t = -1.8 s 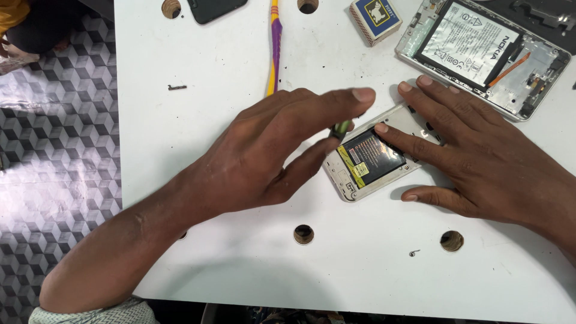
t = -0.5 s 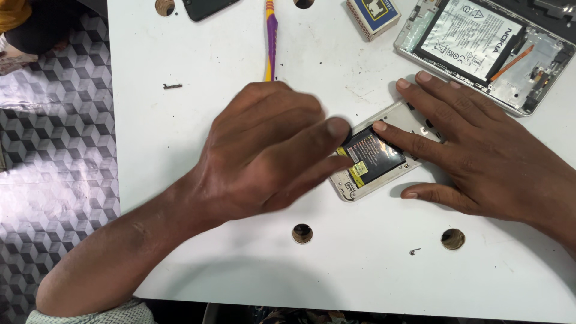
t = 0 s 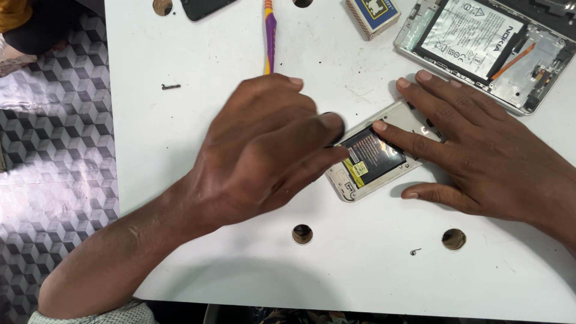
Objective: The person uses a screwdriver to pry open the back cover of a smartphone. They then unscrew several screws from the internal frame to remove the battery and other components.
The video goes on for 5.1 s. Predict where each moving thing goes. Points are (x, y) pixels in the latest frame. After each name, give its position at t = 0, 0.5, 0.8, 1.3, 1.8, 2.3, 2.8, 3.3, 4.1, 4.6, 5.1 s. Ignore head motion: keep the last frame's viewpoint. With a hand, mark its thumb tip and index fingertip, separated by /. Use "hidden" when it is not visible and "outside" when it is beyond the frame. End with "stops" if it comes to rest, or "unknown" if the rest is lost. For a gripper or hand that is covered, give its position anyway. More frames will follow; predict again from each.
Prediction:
green and black screwdriver: (337, 133) (364, 143) (351, 154) (360, 128) (353, 115) (347, 119) (366, 129) (366, 119) (339, 122) (330, 137) (346, 133)
left hand: (347, 155)/(338, 115) (344, 163)/(374, 142) (354, 172)/(386, 152) (344, 147)/(370, 113) (346, 164)/(353, 113) (345, 163)/(357, 110) (341, 161)/(350, 117) (343, 159)/(346, 113) (347, 155)/(345, 110) (346, 161)/(346, 105) (343, 159)/(346, 111)

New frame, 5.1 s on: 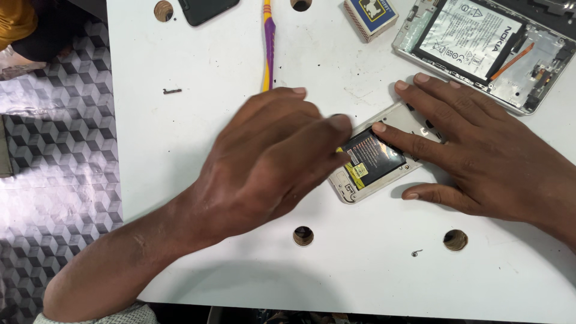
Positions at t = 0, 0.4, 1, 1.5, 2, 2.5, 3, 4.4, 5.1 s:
green and black screwdriver: (342, 133) (335, 125) (335, 131) (333, 131) (336, 132) (334, 132) (333, 132) (332, 131) (327, 135)
left hand: (340, 159)/(341, 111) (338, 158)/(334, 105) (341, 157)/(333, 110) (340, 158)/(321, 122) (336, 158)/(325, 119) (342, 160)/(324, 119) (338, 156)/(321, 119) (341, 159)/(322, 120) (343, 158)/(329, 109)

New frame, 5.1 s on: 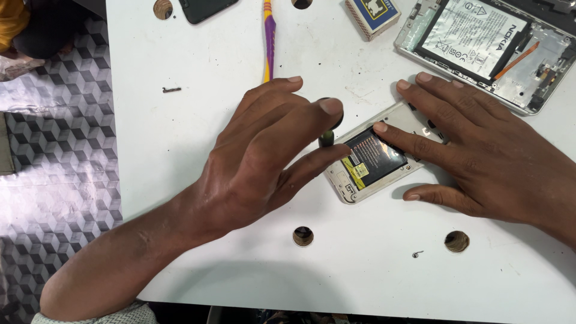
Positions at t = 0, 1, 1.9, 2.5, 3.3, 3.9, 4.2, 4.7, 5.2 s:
green and black screwdriver: (328, 133) (320, 146) (326, 152) (327, 153) (323, 152) (332, 166) (330, 164) (327, 159) (329, 159)
left hand: (344, 157)/(329, 107) (319, 167)/(321, 150) (320, 167)/(315, 155) (323, 169)/(314, 156) (321, 170)/(314, 154) (319, 176)/(317, 160) (324, 179)/(321, 157) stops

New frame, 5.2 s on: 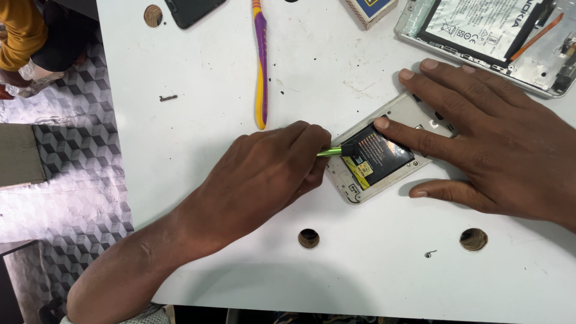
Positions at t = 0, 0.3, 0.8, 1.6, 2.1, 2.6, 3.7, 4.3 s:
green and black screwdriver: (328, 152) (327, 149) (324, 150) (316, 127) (293, 147) (293, 129) (307, 128) (310, 131)
left hand: (325, 170)/(315, 151) (325, 169)/(316, 150) (325, 168)/(319, 149) (311, 145)/(316, 120) (312, 146)/(320, 100) (308, 134)/(288, 88) (313, 137)/(311, 98) (315, 140)/(313, 98)
right hand: (415, 201)/(380, 127) (414, 198)/(381, 125) (413, 200)/(382, 126) (413, 203)/(380, 127) (401, 201)/(388, 127) (407, 192)/(382, 132) stops

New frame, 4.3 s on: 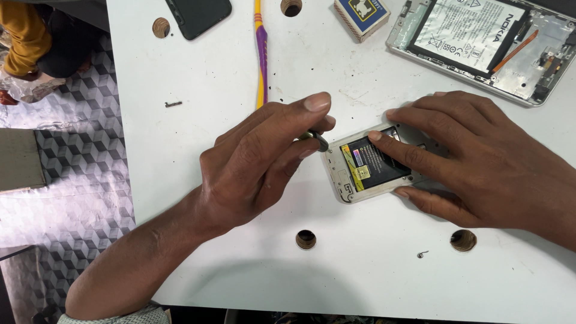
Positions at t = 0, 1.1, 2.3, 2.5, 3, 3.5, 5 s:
green and black screwdriver: (311, 135) (324, 131) (329, 145) (340, 149) (327, 152) (319, 147) (284, 93)
left hand: (316, 144)/(313, 105) (334, 155)/(315, 124) (338, 161)/(322, 125) (338, 167)/(330, 137) (338, 168)/(321, 133) (335, 166)/(316, 125) (302, 113)/(261, 66)

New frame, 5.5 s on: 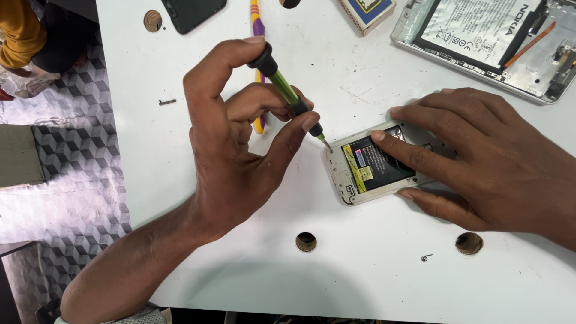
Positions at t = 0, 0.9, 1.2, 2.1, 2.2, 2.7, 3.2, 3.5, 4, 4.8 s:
green and black screwdriver: (287, 92) (292, 96) (289, 96) (281, 93) (280, 91) (259, 90) (333, 8) outside outside outside
small silver smartphone with black and yellow battery: (391, 158) (391, 158) (391, 159) (391, 158) (392, 160) (388, 181) (397, 194) (396, 195) (393, 196) (388, 179)
left hand: (306, 115)/(253, 71) (308, 120)/(259, 80) (308, 118)/(255, 90) (300, 115)/(239, 74) (298, 113)/(232, 70) (280, 97)/(192, 51) (349, 25)/outside outside outside outside
right hand: (407, 199)/(382, 142) (408, 199)/(382, 141) (407, 198)/(382, 141) (408, 200)/(382, 140) (408, 200)/(383, 140) (401, 215)/(386, 153) (398, 229)/(395, 170) (394, 230)/(392, 170) (396, 228)/(391, 169) (393, 211)/(388, 153)

